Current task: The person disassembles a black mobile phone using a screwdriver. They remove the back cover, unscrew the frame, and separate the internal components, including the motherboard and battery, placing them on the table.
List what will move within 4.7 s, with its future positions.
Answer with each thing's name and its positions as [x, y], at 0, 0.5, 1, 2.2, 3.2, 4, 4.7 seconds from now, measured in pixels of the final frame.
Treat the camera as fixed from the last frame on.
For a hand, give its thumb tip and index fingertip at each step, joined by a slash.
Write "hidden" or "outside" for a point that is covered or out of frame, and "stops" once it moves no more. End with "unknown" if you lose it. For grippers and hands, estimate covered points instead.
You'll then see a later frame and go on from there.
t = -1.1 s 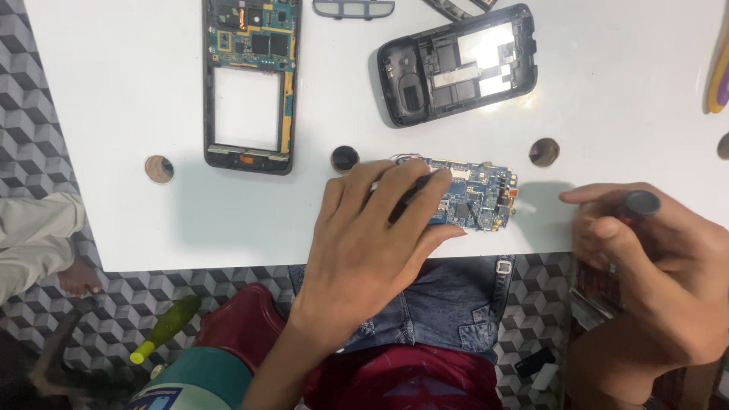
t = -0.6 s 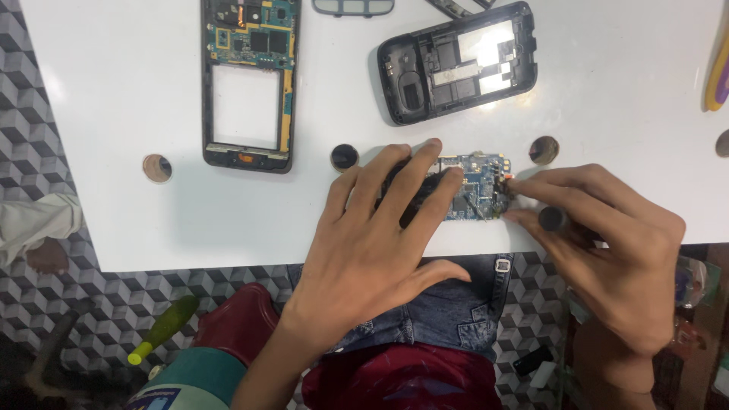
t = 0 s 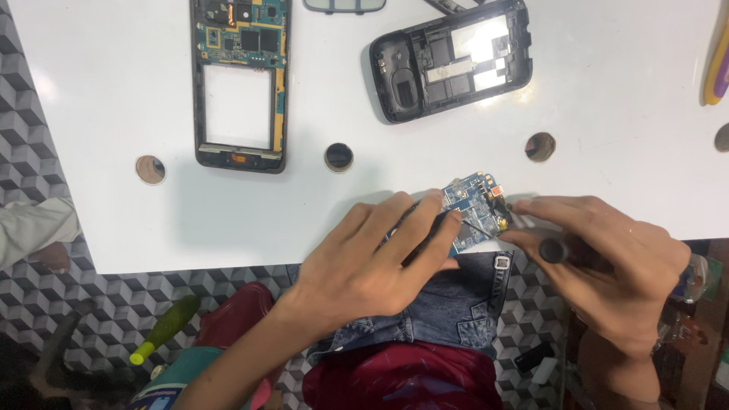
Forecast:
blue phone circuit board: [448, 222] [442, 200] [429, 191] [441, 188] [444, 194] [420, 183] [421, 181]
black and orange screwdriver: [560, 252] [576, 227] [585, 209] [639, 204] [620, 200] [534, 233] [529, 235]
left hand: [453, 260]/[445, 214] [434, 214]/[436, 189] [432, 192]/[440, 145] [441, 247]/[454, 212] [457, 223]/[466, 192] [408, 173]/[435, 135] [406, 172]/[432, 134]
right hand: [522, 245]/[529, 199] [531, 218]/[536, 177] [545, 200]/[539, 178] [686, 184]/[657, 182] [627, 186]/[608, 188] [530, 237]/[578, 257] [527, 236]/[569, 257]

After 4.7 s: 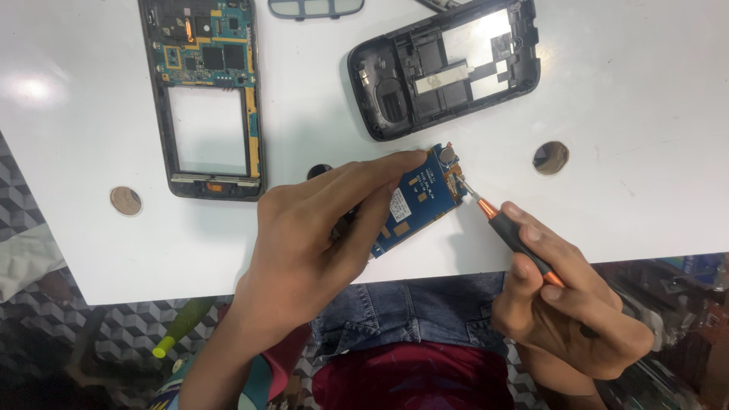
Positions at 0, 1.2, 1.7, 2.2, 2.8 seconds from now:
blue phone circuit board: [403, 203] [405, 206] [399, 201] [405, 203] [419, 212]
black and orange screwdriver: [530, 253] [578, 270] [570, 251] [565, 244] [597, 247]
left hand: [387, 192]/[414, 151] [389, 181]/[412, 145] [394, 187]/[403, 130] [419, 239]/[414, 143] [426, 245]/[441, 223]
right hand: [527, 255]/[574, 279] [600, 249]/[662, 240] [571, 239]/[645, 249] [572, 230]/[637, 233] [618, 244]/[685, 233]

